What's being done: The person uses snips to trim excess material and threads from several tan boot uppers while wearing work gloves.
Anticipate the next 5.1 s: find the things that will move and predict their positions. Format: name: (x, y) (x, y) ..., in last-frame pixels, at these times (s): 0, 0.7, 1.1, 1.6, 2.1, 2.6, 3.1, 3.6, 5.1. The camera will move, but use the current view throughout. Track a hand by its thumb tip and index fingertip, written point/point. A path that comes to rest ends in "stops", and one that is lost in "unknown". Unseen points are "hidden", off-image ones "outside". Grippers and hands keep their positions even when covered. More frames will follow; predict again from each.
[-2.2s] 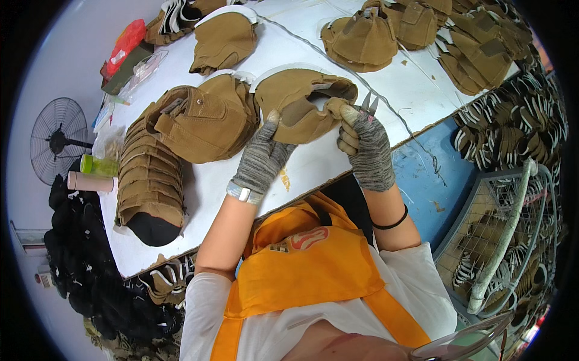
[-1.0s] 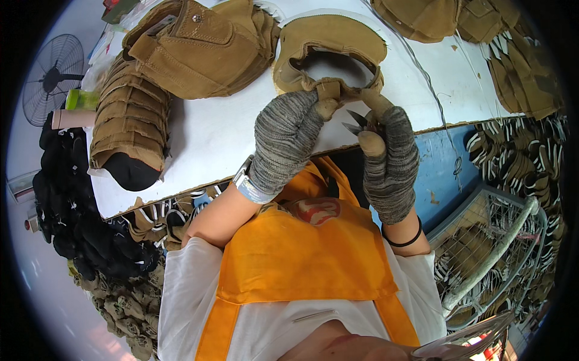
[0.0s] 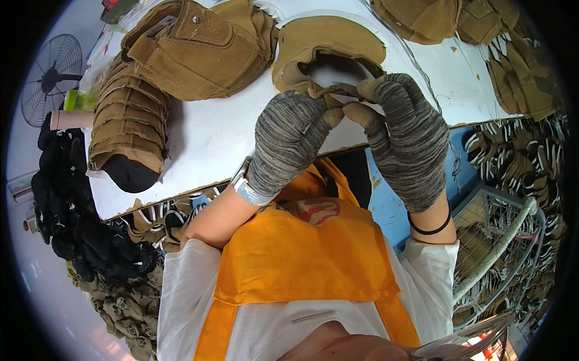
tan boot upper with white toe edge: (330, 47) (330, 50) (331, 45) (326, 47) (327, 46) (329, 46) (342, 59) (345, 59) (343, 66)
pink-handled thread snips: (351, 96) (371, 88) (352, 109) (338, 102) (342, 99) (386, 90) (423, 89) (423, 100) (417, 106)
left hand: (337, 119)/(337, 105) (338, 122)/(340, 107) (329, 119)/(332, 109) (332, 124)/(332, 109) (336, 120)/(336, 107) (331, 118)/(335, 103) (336, 131)/(344, 115) (330, 130)/(337, 113) (334, 156)/(339, 136)
right hand: (359, 110)/(367, 93) (358, 109)/(367, 91) (347, 123)/(360, 94) (347, 116)/(352, 95) (351, 114)/(352, 95) (372, 106)/(391, 78) (404, 94)/(401, 84) (405, 101)/(403, 88) (407, 104)/(395, 97)

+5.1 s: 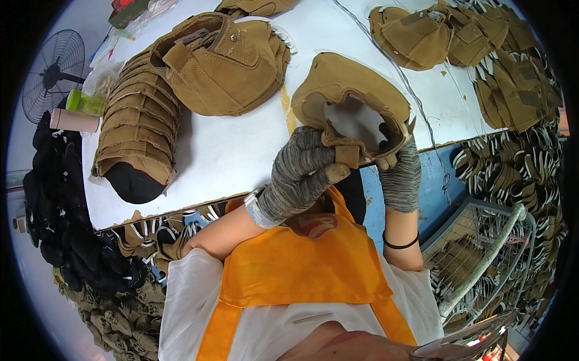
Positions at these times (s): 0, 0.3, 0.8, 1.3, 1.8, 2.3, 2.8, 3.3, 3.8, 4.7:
tan boot upper with white toe edge: (351, 93) (350, 92) (428, 68) (440, 53) (437, 54) (413, 47) (404, 44) (401, 46) (408, 51) (409, 53)
pink-handled thread snips: (412, 128) (407, 127) (483, 140) (501, 139) (406, 169) (458, 139) (410, 129) (395, 133) (388, 129) (386, 126)
left hand: (343, 173)/(349, 156) (343, 170)/(348, 152) (348, 132)/(324, 76) (389, 135)/(363, 62) (379, 118)/(361, 63) (375, 106)/(354, 47) (367, 102)/(357, 53) (367, 101)/(356, 53) (363, 101)/(354, 51) (358, 103)/(360, 59)
right hand: (404, 127)/(392, 120) (397, 125)/(388, 121) (465, 119)/(485, 99) (477, 117)/(498, 87) (405, 139)/(405, 117) (413, 123)/(425, 103) (391, 118)/(403, 89) (389, 148)/(391, 127) (381, 145)/(388, 133) (379, 143)/(393, 134)

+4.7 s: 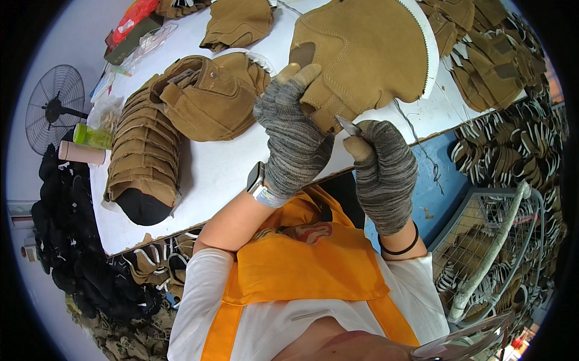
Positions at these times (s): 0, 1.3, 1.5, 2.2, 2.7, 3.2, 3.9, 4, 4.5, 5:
tan boot upper with white toe edge: (362, 58) (366, 59) (366, 59) (363, 76) (354, 82) (343, 72) (359, 76) (343, 62) (109, 39) (208, 103)
pink-handled thread snips: (350, 127) (354, 128) (361, 129) (420, 125) (429, 141) (438, 148) (395, 77) (384, 63) outside (369, 58)
left hand: (327, 112)/(317, 74) (335, 120)/(319, 74) (336, 116)/(320, 72) (334, 105)/(322, 81) (301, 87)/(318, 77) (327, 118)/(323, 92) (281, 99)/(300, 80) (266, 97)/(281, 76) (37, 138)/(35, 109) (215, 44)/(186, 33)
right hand: (346, 143)/(359, 133) (350, 141)/(362, 133) (355, 143)/(366, 136) (405, 130)/(414, 120) (415, 128)/(427, 114) (426, 131)/(434, 118) (392, 124)/(408, 72) (389, 102)/(406, 58) (277, 1)/outside (353, 63)/(336, 55)

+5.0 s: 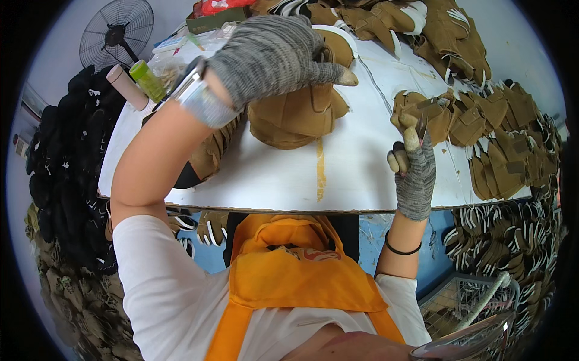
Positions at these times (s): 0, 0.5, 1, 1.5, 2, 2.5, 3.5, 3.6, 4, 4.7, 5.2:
tan boot upper with white toe edge: (294, 110) (292, 111) (296, 117) (287, 99) stops
pink-handled thread snips: (422, 131) (370, 147) (363, 154) (375, 134) hidden hidden (414, 135) (410, 135) (416, 138) (447, 116) (415, 125)
stack of tan boot uppers with white toe edges: (338, 47) (338, 47) (338, 47) (338, 47) (338, 47) (314, 50) (383, 108) (387, 111) (390, 117) (378, 115) (371, 107)
tan boot upper with white toe edge: hidden hidden hidden (322, 48) (322, 48) (315, 46) (380, 105) (384, 107) (388, 114) (375, 111) (367, 104)
left hand: (337, 73)/(313, 50) (324, 76)/(312, 47) (323, 88)/(316, 64) (311, 195)/(320, 182) (278, 198)/(280, 184) (277, 194)/(278, 187) (352, 166)/(352, 129) (356, 163)/(357, 126) (360, 161)/(358, 121) (361, 164)/(350, 119) (363, 162)/(347, 117)
right hand: (413, 130)/(401, 121) (361, 145)/(352, 149) (353, 153)/(346, 159) (362, 130)/(361, 129) (346, 66)/(351, 64) (346, 51)/(351, 55) (406, 128)/(401, 122) (404, 129)/(397, 127) (409, 130)/(399, 135) (438, 104)/(438, 101) (401, 118)/(396, 118)

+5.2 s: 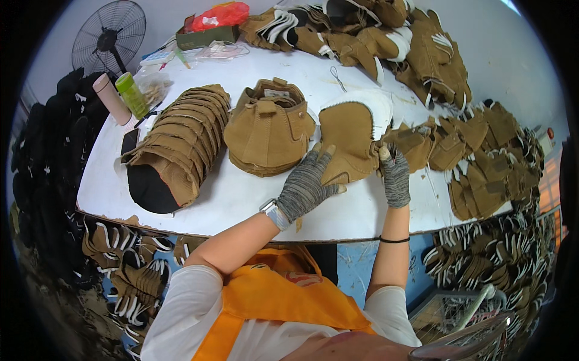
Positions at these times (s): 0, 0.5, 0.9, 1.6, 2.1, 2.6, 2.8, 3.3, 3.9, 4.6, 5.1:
pink-handled thread snips: (394, 153) (425, 178) (455, 205) (386, 239) (408, 230) (384, 214) (401, 219) (445, 229) (439, 204) (422, 232) (438, 230)
stack of tan boot uppers with white toe edges: (351, 137) (350, 133) (378, 135) stops
tan boot upper with white toe edge: (347, 135) (438, 108) (409, 176) (352, 197) (355, 213) (361, 224) (381, 211) (388, 205) (369, 195) (387, 191) (360, 185)
left hand: (341, 191)/(326, 146) (343, 188)/(335, 149) (347, 173)/(354, 162) (311, 221)/(318, 189) (317, 229)/(319, 193) (338, 253)/(351, 216) (349, 216)/(359, 181) (361, 195)/(367, 176) (344, 184)/(353, 169) (348, 192)/(354, 163) (326, 171)/(342, 168)
right hand: (380, 147)/(375, 147) (461, 130)/(457, 129) (453, 198)/(442, 173) (386, 232)/(383, 212) (398, 226)/(385, 205) (381, 219)/(366, 198) (396, 217)/(386, 196) (437, 213)/(436, 198) (429, 196)/(416, 188) (406, 209)/(416, 204) (450, 223)/(440, 208)

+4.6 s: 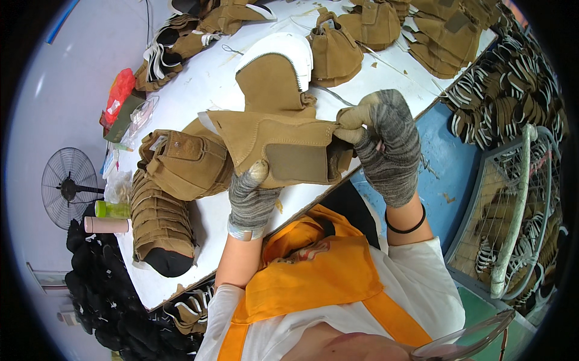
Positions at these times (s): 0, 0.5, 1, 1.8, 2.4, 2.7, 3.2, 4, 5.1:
pink-handled thread snips: (378, 144) (399, 129) (341, 115) (344, 122) (356, 130) (349, 129) (352, 132) hidden (370, 159)
tan boot upper with white toe edge: (279, 147) (276, 147) (275, 144) (283, 147) (279, 148) (282, 150) (286, 149) (264, 139) (258, 136)
left hand: (259, 169)/(262, 128) (234, 164)/(256, 142) (236, 158)/(256, 131) (254, 160)/(266, 129) (253, 167)/(260, 132) (252, 168)/(261, 132) (257, 167)/(265, 132) (253, 176)/(240, 135) (261, 178)/(239, 138)
right hand: (340, 133)/(342, 122) (406, 111)/(385, 99) (346, 124)/(335, 99) (348, 126)/(338, 110) (349, 138)/(349, 117) (348, 133)/(343, 120) (349, 137)/(348, 120) (354, 141)/(347, 144) (354, 163)/(361, 142)

